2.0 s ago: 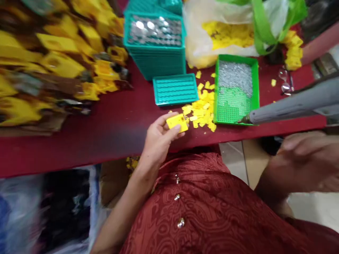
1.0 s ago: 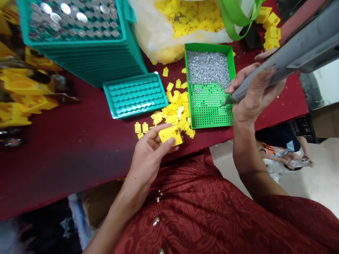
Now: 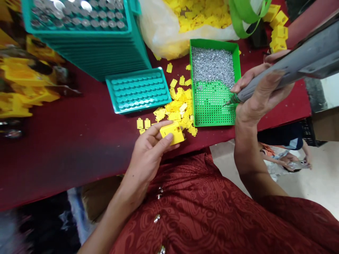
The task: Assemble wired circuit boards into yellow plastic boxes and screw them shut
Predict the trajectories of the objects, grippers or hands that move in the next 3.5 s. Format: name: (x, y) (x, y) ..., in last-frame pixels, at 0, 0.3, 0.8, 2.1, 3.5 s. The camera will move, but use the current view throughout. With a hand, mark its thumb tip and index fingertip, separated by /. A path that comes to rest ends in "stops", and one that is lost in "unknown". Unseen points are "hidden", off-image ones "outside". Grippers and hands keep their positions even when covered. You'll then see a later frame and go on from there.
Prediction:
yellow plastic box: (173, 133) (172, 135) (174, 141) (174, 138) (174, 142)
left hand: (181, 131)/(172, 123) (181, 131)/(172, 123) (183, 139)/(173, 129) (183, 136)/(173, 127) (180, 142)/(176, 130)
right hand: (279, 65)/(269, 62) (280, 67)/(267, 61) (288, 64)/(273, 60) (291, 68)/(272, 62) unknown

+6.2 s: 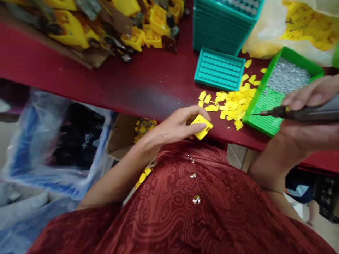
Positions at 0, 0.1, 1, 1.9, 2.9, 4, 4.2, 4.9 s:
yellow plastic box: (202, 127) (181, 138) hidden hidden hidden hidden hidden hidden
yellow plastic box: hidden hidden hidden hidden (154, 79) (147, 110) (148, 110) (152, 103)
wired circuit board: hidden hidden hidden hidden (168, 90) (159, 96) (161, 99) (167, 98)
left hand: (204, 129)/(206, 125) (186, 137)/(189, 135) (135, 101)/(140, 104) (155, 43)/(150, 3) (155, 68)/(161, 64) (151, 103)/(152, 102) (155, 103)/(155, 107) (157, 96)/(158, 98)

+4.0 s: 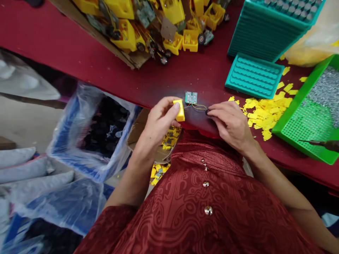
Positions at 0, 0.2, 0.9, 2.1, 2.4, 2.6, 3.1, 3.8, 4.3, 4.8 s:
yellow plastic box: (179, 110) (181, 110) (185, 104) (183, 113) (183, 114) (185, 116) (209, 116) (216, 119) (216, 118) (218, 117)
wired circuit board: (191, 98) (193, 101) (196, 100) (194, 102) (193, 103) (193, 105) (219, 99) (227, 109) (232, 112) (239, 110)
left hand: (185, 104)/(183, 103) (190, 104)/(185, 108) (194, 98)/(189, 100) (189, 104)/(187, 106) (188, 104)/(188, 109) (190, 108)/(190, 115) (209, 114)/(213, 112) (220, 117)/(220, 110) (220, 118)/(220, 110) (237, 120)/(223, 107)
right hand: (212, 116)/(205, 114) (211, 114)/(208, 107) (216, 98)/(215, 101) (211, 115)/(210, 115) (214, 112)/(211, 115) (215, 112)/(214, 116) (224, 117)/(222, 117) (222, 121)/(216, 122) (224, 124)/(219, 129) (252, 121)/(247, 114)

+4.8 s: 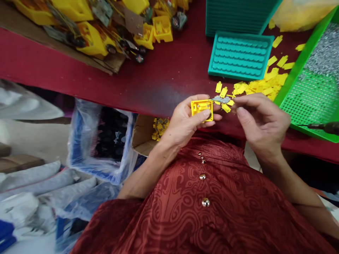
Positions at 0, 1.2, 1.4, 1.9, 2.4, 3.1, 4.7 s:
yellow plastic box: (202, 110) (190, 112) (189, 111) (196, 114) (198, 113) (198, 113) (202, 102)
wired circuit board: (221, 100) (185, 121) (182, 131) (198, 118) (198, 116) (198, 114) (202, 103)
left hand: (220, 111)/(208, 98) (187, 101)/(197, 102) (195, 111)/(195, 102) (195, 116)/(201, 100) (206, 122)/(201, 102) (203, 113)/(205, 100) (204, 99)/(204, 90)
right hand: (237, 109)/(230, 103) (191, 122)/(183, 126) (189, 134)/(185, 139) (206, 119)/(200, 122) (206, 115)/(201, 118) (203, 110)/(198, 109) (235, 59)/(235, 62)

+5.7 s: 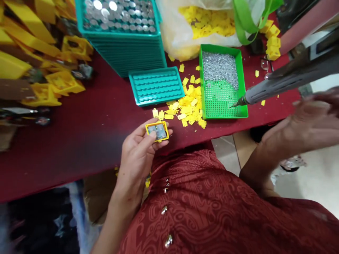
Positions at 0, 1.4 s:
grey electric screwdriver: (294, 74) (313, 67)
yellow plastic box: (157, 132) (186, 125)
wired circuit board: (158, 132) (187, 126)
left hand: (165, 130)/(158, 123) (199, 122)/(185, 117)
right hand: (329, 103)/(338, 94) (283, 79)/(277, 67)

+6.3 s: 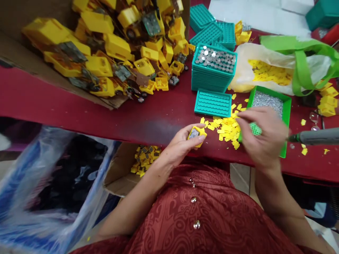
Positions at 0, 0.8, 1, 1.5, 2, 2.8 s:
yellow plastic box: (197, 136) (182, 127) (183, 127) (182, 129) (194, 132) (194, 132)
empty teal battery tray: (213, 103) (213, 80) outside (223, 45) (224, 50) (224, 50)
left hand: (210, 137)/(205, 126) (187, 120)/(187, 118) (188, 120)/(187, 118) (188, 121)/(187, 119) (194, 123)/(198, 125) (192, 126)/(196, 123)

